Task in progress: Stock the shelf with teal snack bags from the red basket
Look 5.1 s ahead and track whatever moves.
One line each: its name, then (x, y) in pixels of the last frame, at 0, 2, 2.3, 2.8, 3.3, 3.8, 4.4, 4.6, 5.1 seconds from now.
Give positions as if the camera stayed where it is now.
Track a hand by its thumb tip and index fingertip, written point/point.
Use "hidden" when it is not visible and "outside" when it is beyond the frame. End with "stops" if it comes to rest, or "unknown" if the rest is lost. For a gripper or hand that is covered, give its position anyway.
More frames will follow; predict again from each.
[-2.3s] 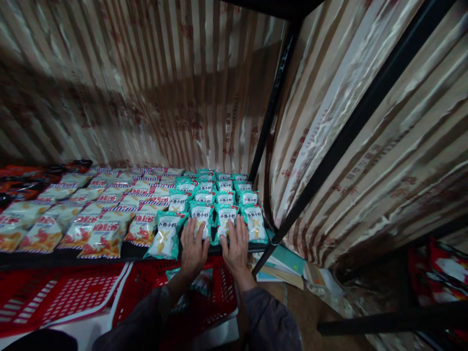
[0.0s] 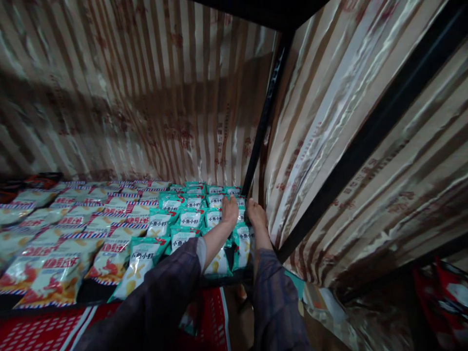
left hand: (231, 195)/(229, 195) (223, 221)/(225, 213) (221, 224)/(220, 216) unknown
right hand: (252, 198)/(248, 206) (230, 194)/(229, 207) (228, 198)/(227, 211) (222, 198)/(221, 210) (223, 197)/(220, 209) (224, 200)/(222, 208) (229, 221)/(227, 214) (224, 239)/(223, 229) (219, 255)/(219, 239)

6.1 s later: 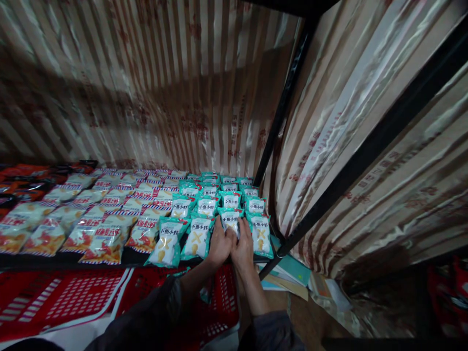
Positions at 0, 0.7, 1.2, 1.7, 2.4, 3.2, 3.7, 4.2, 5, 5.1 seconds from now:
left hand: (229, 229)/(220, 215) (229, 232)/(231, 217) (237, 233)/(232, 218) (237, 230)/(234, 216) (239, 232)/(230, 218) (233, 241)/(227, 226) (237, 246)/(231, 229) (236, 249)/(233, 231) (204, 256)/(200, 236) (204, 255)/(201, 236)
right hand: (235, 231)/(238, 217) (243, 213)/(239, 204) (226, 187)/(226, 182) (223, 186)/(224, 187) (243, 187)/(240, 183) (237, 235)/(236, 223) (263, 238)/(269, 225) (260, 236)/(265, 224) (226, 249)/(230, 230) (215, 247)/(219, 230)

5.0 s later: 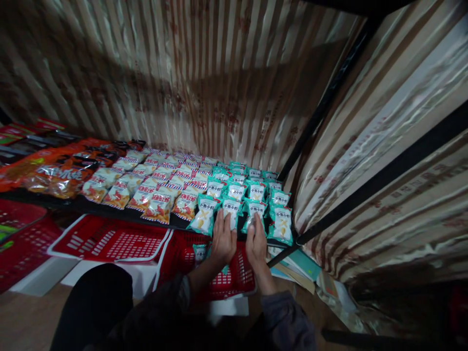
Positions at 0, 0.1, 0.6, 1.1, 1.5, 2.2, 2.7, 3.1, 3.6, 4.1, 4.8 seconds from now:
left hand: (231, 230)/(229, 213) (231, 229)/(229, 214) (230, 222)/(227, 209) (231, 215)/(226, 202) (231, 212)/(226, 204) (230, 211)/(226, 202) (229, 211)/(224, 202) (229, 211)/(224, 202) (229, 214)/(224, 204) (230, 219)/(223, 207) (231, 218)/(223, 205)
right hand: (251, 227)/(254, 213) (242, 224)/(244, 211) (240, 209)/(243, 203) (238, 205)/(246, 198) (237, 202)/(245, 197) (238, 201)/(245, 197) (237, 202)/(243, 198) (237, 202)/(245, 199) (239, 205)/(244, 199) (238, 213)/(242, 203) (242, 211)/(241, 202)

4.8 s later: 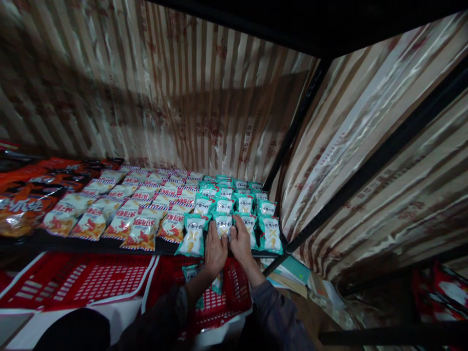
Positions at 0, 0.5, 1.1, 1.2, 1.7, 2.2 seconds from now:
left hand: (223, 235)/(214, 221) (223, 227)/(215, 214) (225, 214)/(216, 205) (225, 212)/(215, 205) (225, 205)/(216, 200) (223, 204)/(216, 200)
right hand: (233, 226)/(232, 216) (233, 210)/(232, 202) (234, 201)/(232, 196) stops

